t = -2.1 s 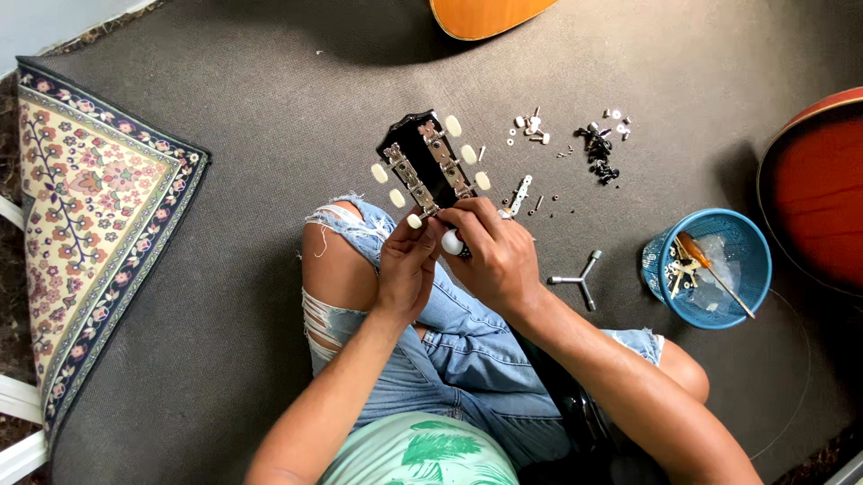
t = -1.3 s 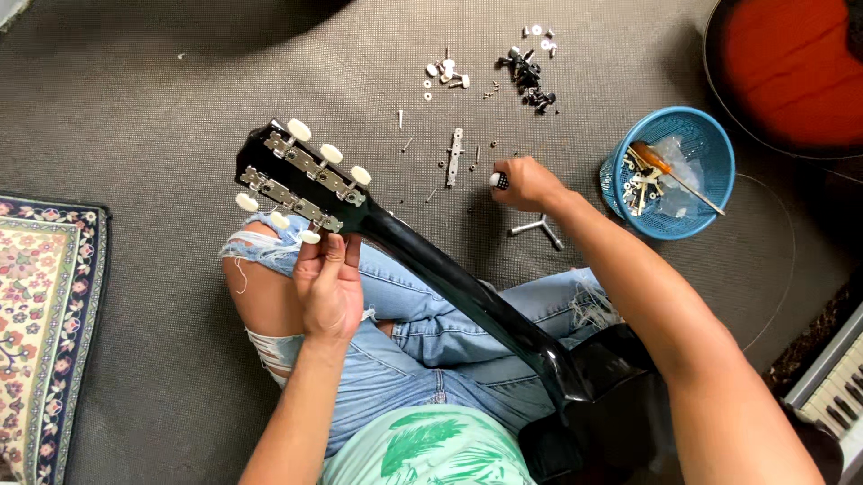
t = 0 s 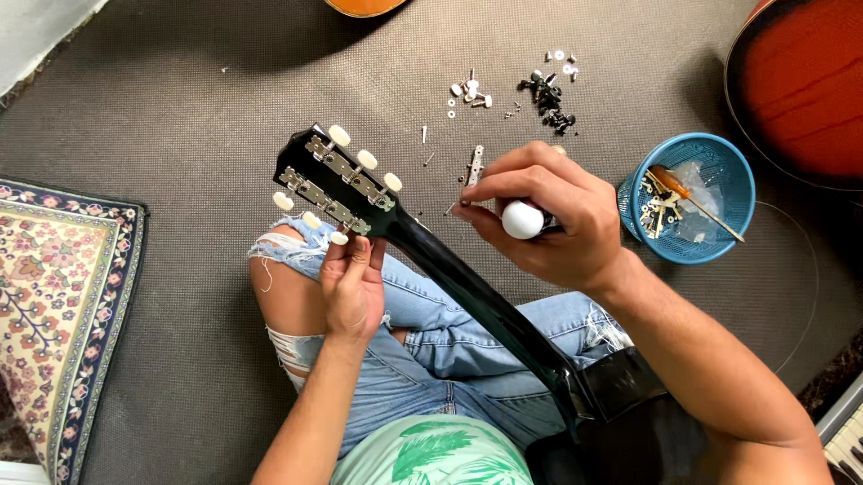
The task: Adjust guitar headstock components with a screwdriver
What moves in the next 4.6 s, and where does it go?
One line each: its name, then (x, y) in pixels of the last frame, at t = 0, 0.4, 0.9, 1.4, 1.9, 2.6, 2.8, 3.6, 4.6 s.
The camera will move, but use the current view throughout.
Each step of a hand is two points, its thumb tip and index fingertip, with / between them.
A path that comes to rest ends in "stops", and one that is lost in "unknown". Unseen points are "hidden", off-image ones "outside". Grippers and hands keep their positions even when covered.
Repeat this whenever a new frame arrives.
white-capped screwdriver: (523, 218) (522, 221) (515, 141) (499, 203) (490, 180) (520, 241) (533, 249) (525, 256) (524, 180)
small metal tuner gear: (465, 202) (463, 208) (488, 142) hidden hidden hidden hidden hidden hidden
left hand: (361, 243)/(354, 224) (361, 244)/(352, 224) (362, 243)/(353, 233) (360, 242)/(352, 223) (358, 243)/(349, 224) (358, 243)/(352, 224) (359, 243)/(351, 223) (360, 242)/(353, 223) (344, 269)/(335, 250)
right hand: (461, 202)/(465, 194) (458, 204)/(466, 201) (489, 147)/(492, 135) (499, 213)/(502, 203) (489, 187)/(490, 180) (462, 244)/(473, 231) (468, 250)/(483, 240) (462, 255)/(476, 248) (523, 193)/(523, 182)

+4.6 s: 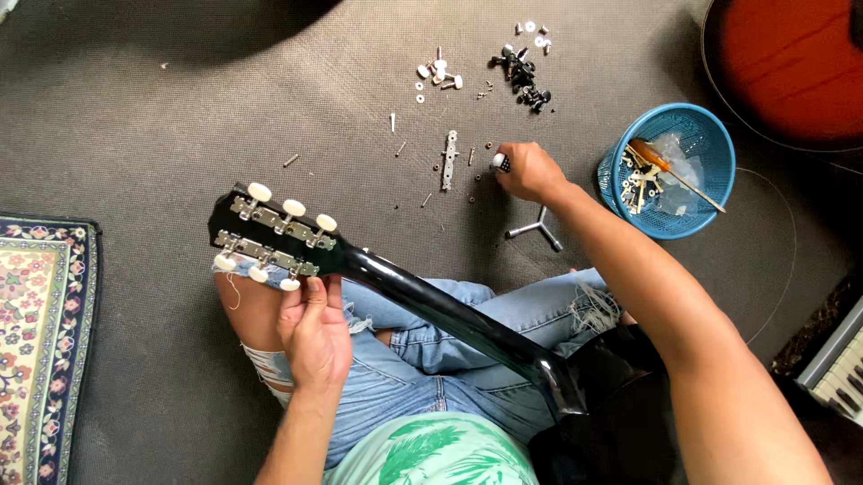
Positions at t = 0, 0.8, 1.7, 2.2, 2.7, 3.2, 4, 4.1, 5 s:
black acoustic guitar: (483, 334) (475, 350) (472, 306) (470, 311) (457, 236) (402, 176) (462, 298) (468, 310) (503, 331)
white-capped screwdriver: (500, 163) (501, 165) hidden hidden hidden (394, 123) hidden hidden hidden
small metal tuner gear: hidden hidden hidden hidden outside outside (228, 200) (243, 222) (342, 246)
left hand: (315, 278)/(303, 259) (304, 321)/(298, 307) (349, 232)/(343, 214) (350, 226)/(337, 202) (178, 29)/(164, 14) outside (219, 213)/(219, 177) (232, 237)/(234, 200) (343, 259)/(332, 248)
right hand: (500, 177)/(499, 165) (496, 179)/(505, 172) (391, 189)/(377, 185) (357, 226)/(361, 229) (365, 181)/(369, 184) (366, 169)/(379, 178) (361, 213)/(372, 228) (362, 215)/(372, 230) (371, 232)/(377, 240)

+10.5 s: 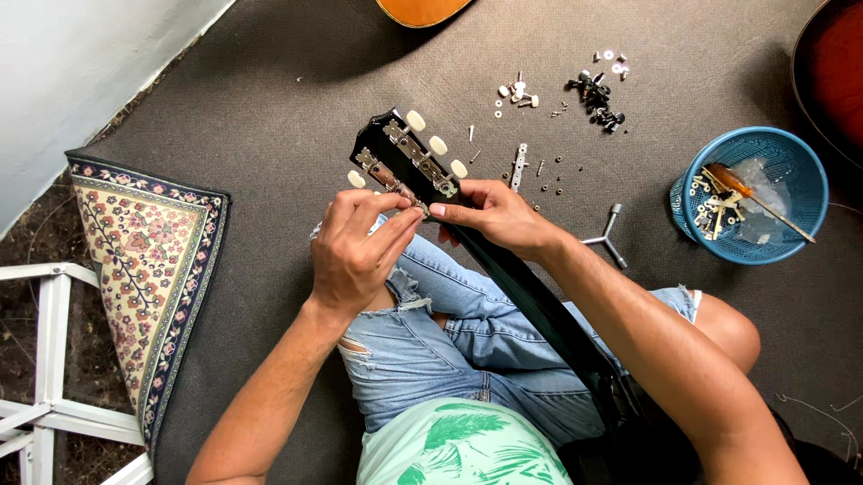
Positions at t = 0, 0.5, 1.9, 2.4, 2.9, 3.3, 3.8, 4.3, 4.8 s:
left hand: (415, 220)/(419, 210) (414, 218)/(418, 211) (416, 216)/(415, 213) (414, 217)/(418, 214) (419, 218)/(417, 215) (422, 225)/(341, 192) (419, 219)/(405, 196) (417, 222)/(401, 195) (412, 230)/(398, 203)
right hand: (432, 215)/(435, 220) (433, 214)/(437, 224) (433, 216)/(437, 229) (432, 217)/(438, 232) (433, 219)/(437, 233) (434, 223)/(441, 236) (431, 223)/(436, 235) (430, 224)/(431, 230) (431, 232)/(430, 239)

